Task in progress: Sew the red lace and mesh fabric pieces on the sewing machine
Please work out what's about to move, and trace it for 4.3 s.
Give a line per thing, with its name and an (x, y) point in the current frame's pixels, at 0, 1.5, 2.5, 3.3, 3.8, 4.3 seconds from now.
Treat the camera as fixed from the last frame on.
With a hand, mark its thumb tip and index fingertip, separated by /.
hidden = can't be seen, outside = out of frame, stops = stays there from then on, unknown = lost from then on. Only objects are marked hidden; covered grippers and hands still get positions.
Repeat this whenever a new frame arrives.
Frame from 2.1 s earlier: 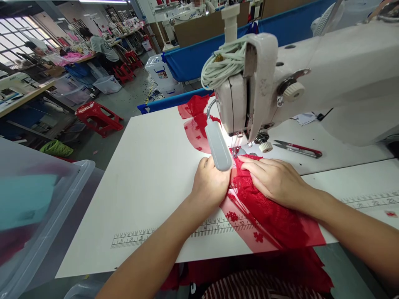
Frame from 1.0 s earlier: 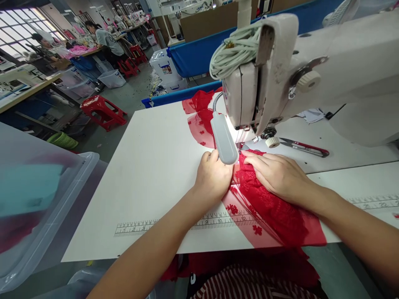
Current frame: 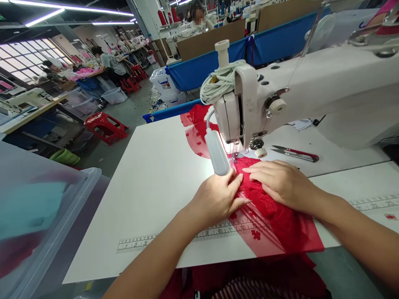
red lace and mesh fabric piece: (263, 206) (262, 201) (260, 198) (257, 191) (255, 189) (255, 184)
left hand: (252, 200)/(241, 178) (248, 195)/(235, 187) (255, 208)/(241, 174) (246, 195)/(239, 169) (225, 164)/(224, 166) (222, 156)/(221, 155)
right hand: (264, 179)/(251, 182) (259, 170)/(245, 169) (262, 174)/(249, 175) (258, 167)/(244, 167) (261, 166)/(245, 169) (265, 156)/(251, 157)

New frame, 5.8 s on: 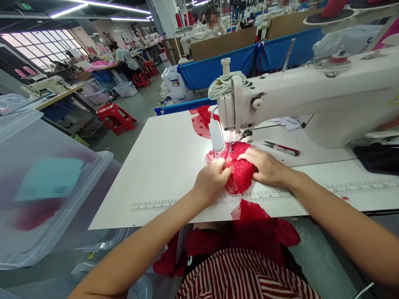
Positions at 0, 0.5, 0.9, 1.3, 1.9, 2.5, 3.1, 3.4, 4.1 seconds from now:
red lace and mesh fabric piece: (238, 168) (240, 164) (244, 151) (245, 150) (247, 150) (246, 151) (246, 153) (244, 160) (241, 168)
left hand: (221, 171)/(227, 175) (226, 160)/(228, 163) (232, 153)/(224, 154) (231, 148)/(222, 154) unknown
right hand: (254, 167)/(240, 166) (248, 159)/(245, 160) (251, 143)/(250, 143) (254, 140)/(257, 145) (254, 142)/(260, 148) (254, 143)/(257, 149) (253, 143)/(255, 152) (250, 160)/(243, 156) (248, 157)/(244, 163)

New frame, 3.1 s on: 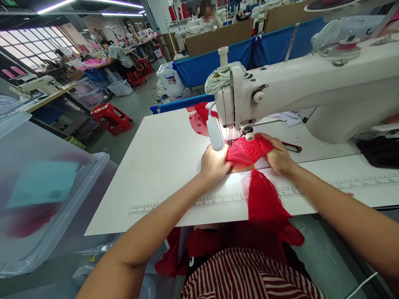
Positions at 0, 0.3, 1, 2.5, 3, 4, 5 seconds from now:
red lace and mesh fabric piece: (246, 151) (244, 158) (242, 166) stops
left hand: (225, 158)/(227, 159) (223, 157)/(223, 166) (225, 159)/(229, 161) (223, 160)/(231, 157) (223, 159)/(229, 157) (243, 187)/(233, 159) (242, 181)/(233, 164)
right hand: (254, 141)/(257, 149) (251, 159)/(244, 154) (249, 155)/(245, 162) (248, 153)/(245, 161) (246, 155)/(241, 159) (249, 153)/(247, 160) (244, 156)/(241, 160)

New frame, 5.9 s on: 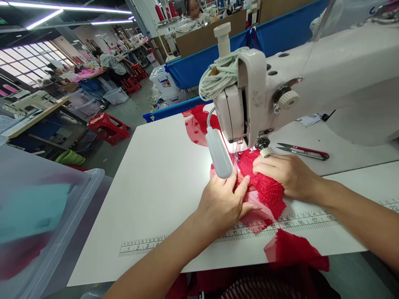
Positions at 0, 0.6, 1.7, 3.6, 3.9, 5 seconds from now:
red lace and mesh fabric piece: (257, 184) (256, 183) (254, 177) (256, 164) (257, 164) (251, 175)
left hand: (260, 208)/(247, 178) (259, 205)/(245, 174) (234, 185)/(248, 184) (241, 173)/(237, 175) (244, 171)/(232, 178) (254, 198)/(245, 187)
right hand: (258, 176)/(259, 179) (260, 171)/(258, 180) (263, 169)/(254, 170) (278, 157)/(270, 156) (276, 161)/(268, 162) (273, 176)/(264, 187)

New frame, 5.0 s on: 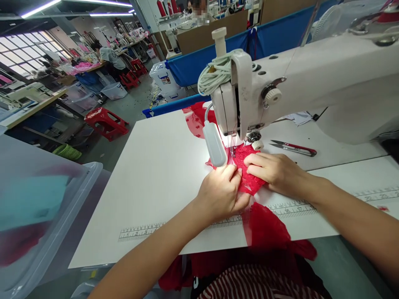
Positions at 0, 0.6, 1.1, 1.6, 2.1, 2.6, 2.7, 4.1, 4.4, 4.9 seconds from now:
red lace and mesh fabric piece: (244, 168) (244, 170) (244, 171) (243, 168) (243, 168) (243, 167) (243, 167) (239, 159) (240, 159) (242, 162)
left hand: (245, 189)/(238, 180) (253, 196)/(237, 174) (253, 200)/(239, 171) (249, 190)/(236, 167) (253, 198)/(236, 164) (250, 198)/(236, 167) (249, 197)/(236, 166) (233, 165)/(232, 170) (235, 167)/(235, 168) (238, 170)/(233, 174)
right hand: (264, 169)/(256, 179) (258, 173)/(249, 176) (261, 172)/(255, 178) (265, 169)/(249, 170) (267, 167)/(247, 166) (266, 166)/(246, 165) (266, 166)/(246, 164) (247, 165)/(248, 172) (246, 167)/(249, 172) (260, 166)/(246, 166)

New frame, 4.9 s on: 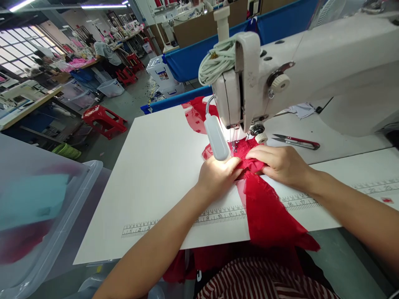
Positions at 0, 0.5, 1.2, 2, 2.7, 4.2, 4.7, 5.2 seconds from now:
red lace and mesh fabric piece: (244, 156) (244, 158) (244, 158) (242, 156) (242, 153) (241, 150) stops
left hand: (240, 165)/(235, 169) (238, 172)/(240, 170) (255, 190)/(240, 168) (257, 192)/(238, 161) (261, 197)/(240, 162) (224, 159)/(229, 163) (255, 186)/(240, 161) (256, 191)/(239, 161)
right hand: (262, 160)/(248, 161) (270, 160)/(254, 162) (269, 161)/(254, 164) (268, 157)/(251, 159) (267, 152)/(251, 154) (252, 160)/(247, 163) (250, 158)/(248, 160) (249, 158)/(250, 159)

